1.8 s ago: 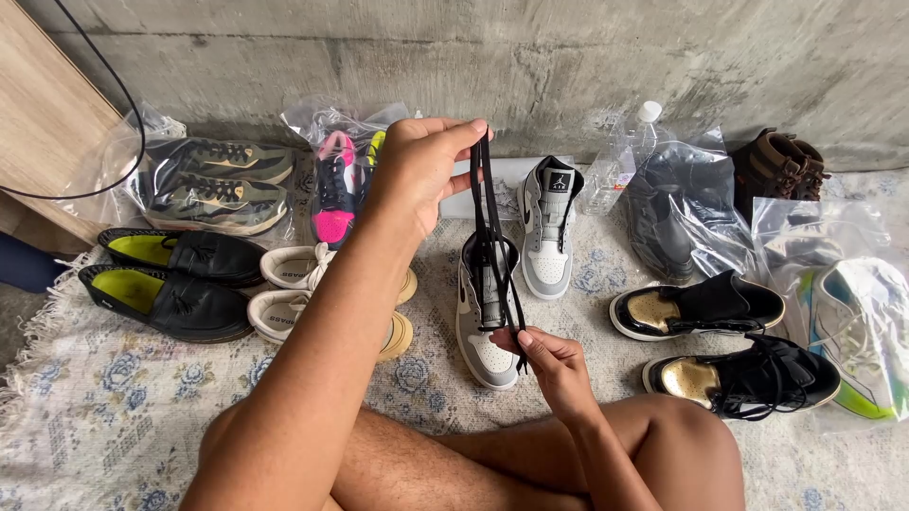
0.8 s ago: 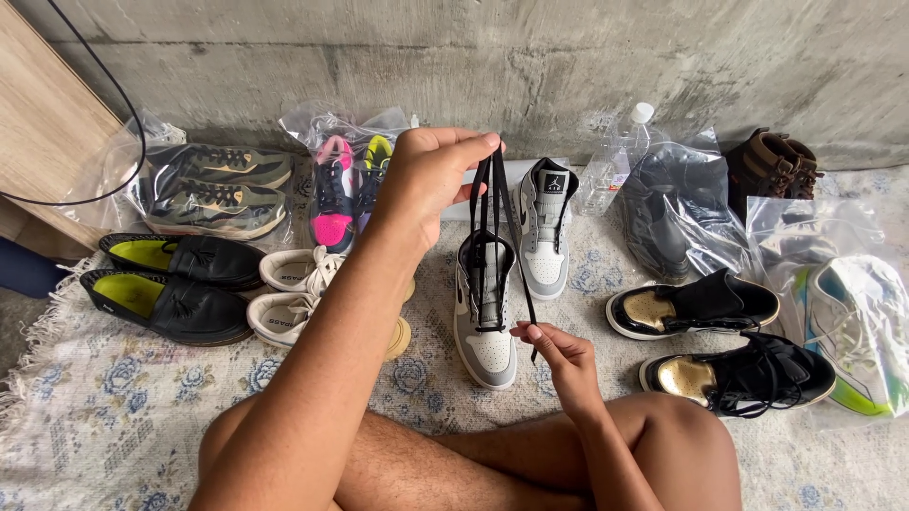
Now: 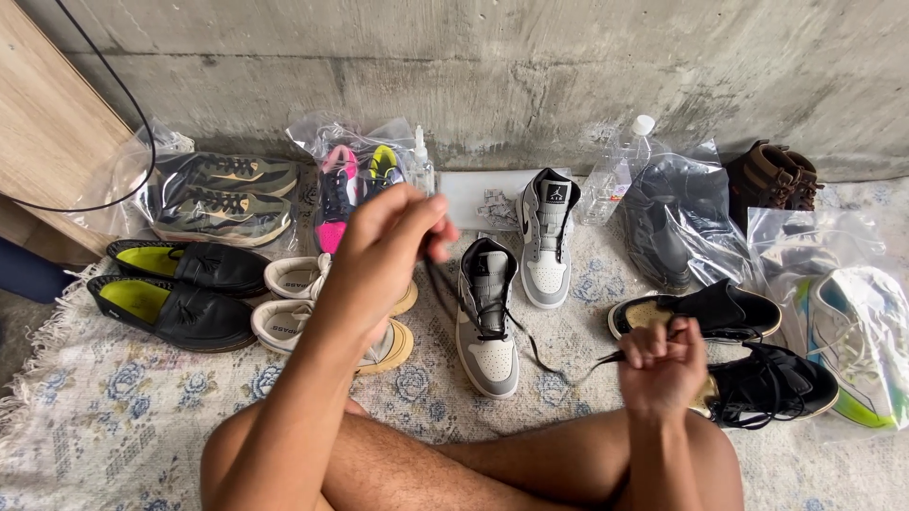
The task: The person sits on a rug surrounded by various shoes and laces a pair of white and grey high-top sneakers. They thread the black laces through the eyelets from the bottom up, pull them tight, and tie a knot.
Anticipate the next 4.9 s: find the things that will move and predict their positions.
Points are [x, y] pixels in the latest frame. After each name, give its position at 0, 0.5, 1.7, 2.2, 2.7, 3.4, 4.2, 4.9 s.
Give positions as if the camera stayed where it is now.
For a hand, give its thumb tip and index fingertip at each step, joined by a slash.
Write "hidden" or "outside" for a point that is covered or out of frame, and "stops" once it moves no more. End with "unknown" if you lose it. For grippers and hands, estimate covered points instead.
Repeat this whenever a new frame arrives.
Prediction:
black shoelace: [504, 326] [486, 342] [494, 350] [487, 346] [486, 349] [475, 346] [494, 351] [499, 339]
white and grey high-top sneaker: [487, 319] [487, 319] [483, 321] [482, 316] [482, 316] [482, 316] [482, 337] [483, 340]
left hand: [441, 198]/[442, 224] [458, 346]/[464, 326] [484, 361]/[486, 359] [462, 332]/[447, 325] [494, 394]/[491, 390] [474, 351]/[469, 352] [502, 375]/[455, 309] [498, 376]/[460, 299]
right hand: [701, 320]/[685, 330] [511, 350]/[504, 332] [506, 347]/[507, 343] [505, 349]/[508, 338] [506, 373]/[509, 374] [479, 353]/[475, 344] [493, 338]/[499, 341] [498, 325]/[501, 320]

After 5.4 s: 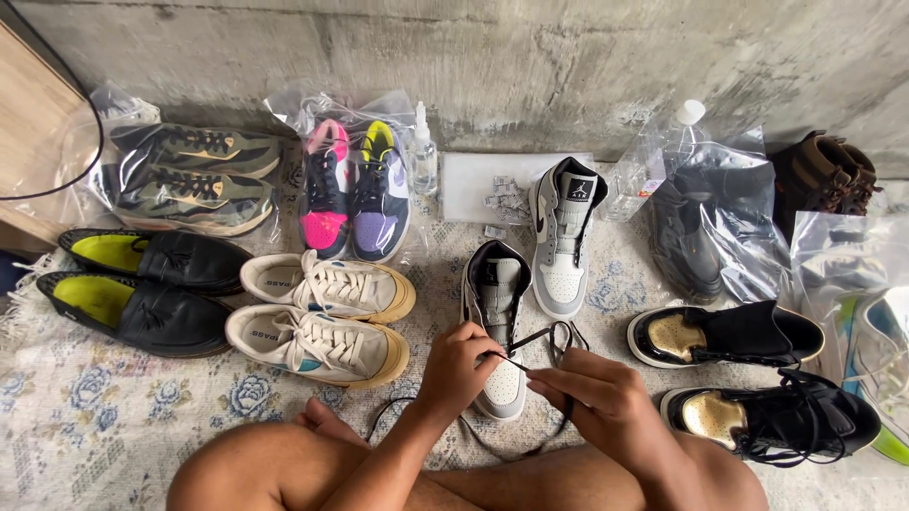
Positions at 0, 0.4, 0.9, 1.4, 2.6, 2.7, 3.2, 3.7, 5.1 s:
black shoelace: [511, 358] [498, 359] [500, 358] [514, 348] [580, 464] [577, 463] [595, 454] [531, 455] [521, 343]
white and grey high-top sneaker: [496, 324] [497, 342] stops
left hand: [498, 355]/[501, 359] [491, 353]/[470, 373] [488, 367]/[487, 370] [511, 334]/[517, 343] [600, 417]/[609, 372] [601, 407]/[613, 377] [619, 414]/[630, 402] [586, 416]/[608, 403] [601, 290]/[619, 279]
right hand: [537, 387]/[533, 378] [462, 505]/[454, 497] [515, 355]/[529, 361] [539, 340]/[523, 366] [671, 421]/[624, 403] [651, 417]/[623, 384] [645, 417]/[605, 359] [576, 443]/[590, 387] [533, 365]/[514, 398]

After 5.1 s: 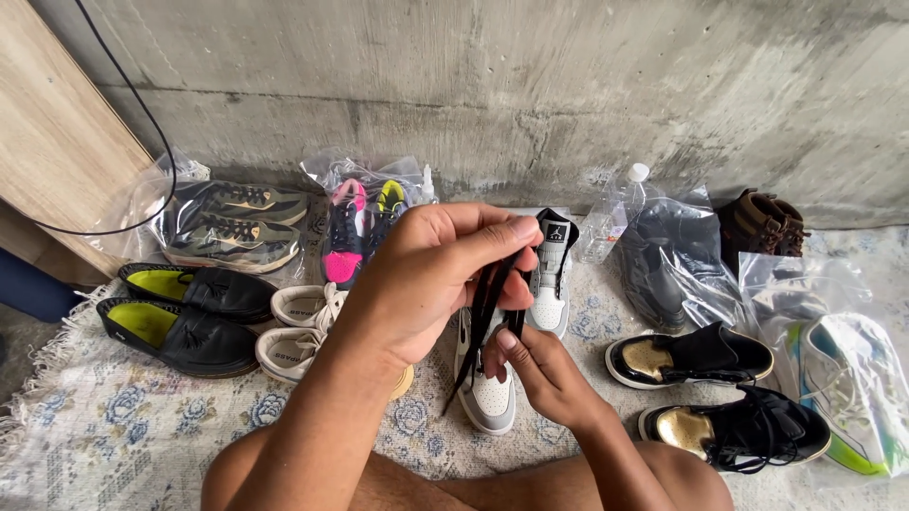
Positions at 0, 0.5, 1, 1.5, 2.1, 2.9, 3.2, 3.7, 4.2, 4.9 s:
black shoelace: [491, 301] [529, 371] [568, 336] [537, 336] [538, 357] [509, 413] [514, 472] [519, 462] [493, 427] [492, 413]
white and grey high-top sneaker: [486, 369] [486, 369] [486, 369] [486, 369] [486, 369] [486, 369] [486, 369] [486, 369] [486, 369] [491, 323]
left hand: [523, 235]/[539, 238] [571, 318]/[586, 328] [542, 360]/[565, 316] [522, 378]/[539, 379] [503, 447]/[500, 455] [478, 369]/[497, 322] [535, 418]/[551, 410] [525, 351]/[554, 342] [485, 388]/[492, 379] [487, 378]/[481, 379]
right hand: [505, 335]/[493, 367] [561, 301]/[531, 321] [566, 288]/[573, 337] [544, 284]/[556, 330] [553, 277]/[579, 305] [525, 359]/[549, 386] [511, 407]/[520, 430] [535, 379]/[511, 409] [508, 388]/[518, 378] [501, 383]/[501, 372]

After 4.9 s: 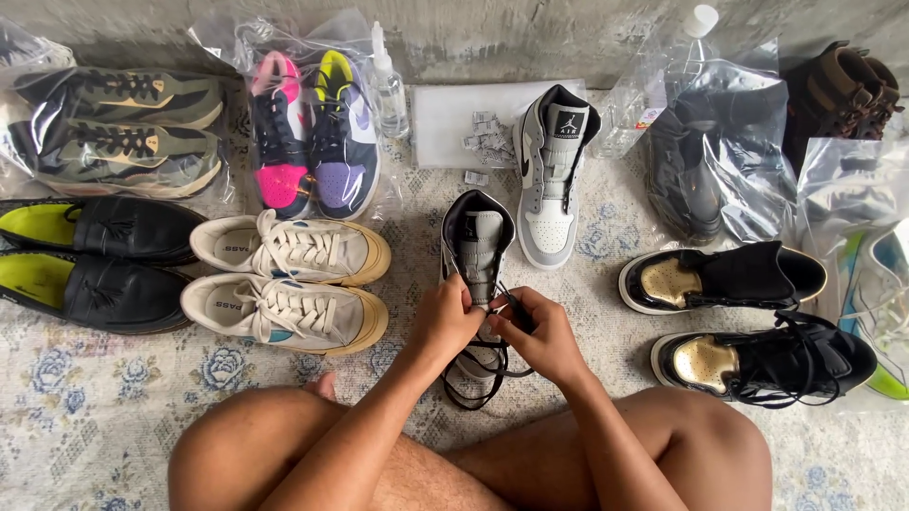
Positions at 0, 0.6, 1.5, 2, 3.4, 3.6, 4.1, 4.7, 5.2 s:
black shoelace: [483, 355] [482, 324] [481, 324] [475, 324] [484, 319] [486, 319] [506, 342] [510, 328] [514, 338]
left hand: [475, 310]/[468, 311] [446, 326]/[444, 340] [318, 461]/[315, 459] [371, 475]/[364, 459] [442, 295]/[432, 314] [447, 300]/[440, 314] [497, 361]/[492, 375] [477, 336]/[486, 339] [513, 351]/[517, 315]
right hand: [492, 322]/[492, 307] [516, 333]/[516, 333] [561, 393]/[573, 392] [615, 363]/[612, 384] [519, 354]/[548, 384] [572, 373]/[580, 376] [496, 335]/[488, 319] [546, 307]/[541, 308] [524, 317]/[521, 322]

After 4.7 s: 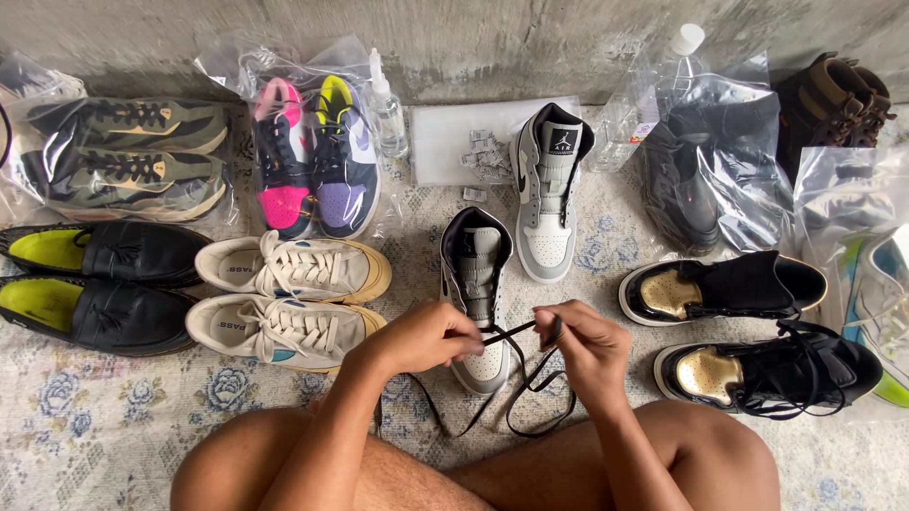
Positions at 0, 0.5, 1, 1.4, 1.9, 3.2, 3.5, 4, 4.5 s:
black shoelace: [506, 338] [509, 348] [499, 336] [487, 336] [501, 344] [491, 332] [493, 340] [499, 331] [491, 357]
left hand: [474, 347]/[483, 350] [508, 360]/[512, 325] [430, 363]/[422, 373] [390, 387]/[382, 360] [484, 358]/[481, 359] [480, 322]/[475, 331] [478, 327]/[465, 340] [490, 334]/[478, 350] [375, 458]/[377, 459]
right hand: [541, 316]/[535, 318] [518, 326]/[515, 331] [545, 313]/[540, 311] [549, 320]/[543, 314] [521, 331]/[513, 329] [510, 327]/[524, 275] [486, 342]/[480, 309] [515, 320]/[511, 306] [585, 293]/[584, 289]

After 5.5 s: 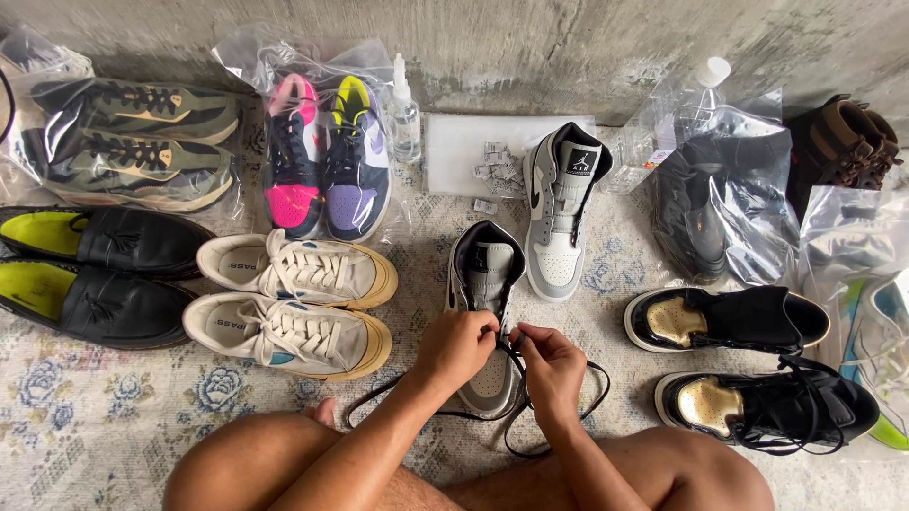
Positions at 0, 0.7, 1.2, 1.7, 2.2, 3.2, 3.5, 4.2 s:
black shoelace: [508, 352] [509, 358] [512, 360] [505, 353] [496, 354] [474, 341] [468, 342] [478, 351]
left hand: [488, 334]/[493, 331] [491, 339]/[495, 333] [490, 331]/[481, 349] [490, 332]/[493, 342] [467, 329]/[481, 339] [272, 329]/[288, 328] [334, 319]/[318, 306] [473, 332]/[470, 326]
right hand: [518, 341]/[518, 327] [515, 333]/[514, 324] [512, 333]/[512, 326] [503, 342]/[511, 330] [498, 339]/[506, 333] [502, 341]/[507, 335] [498, 351]/[496, 341] [484, 381]/[495, 386]

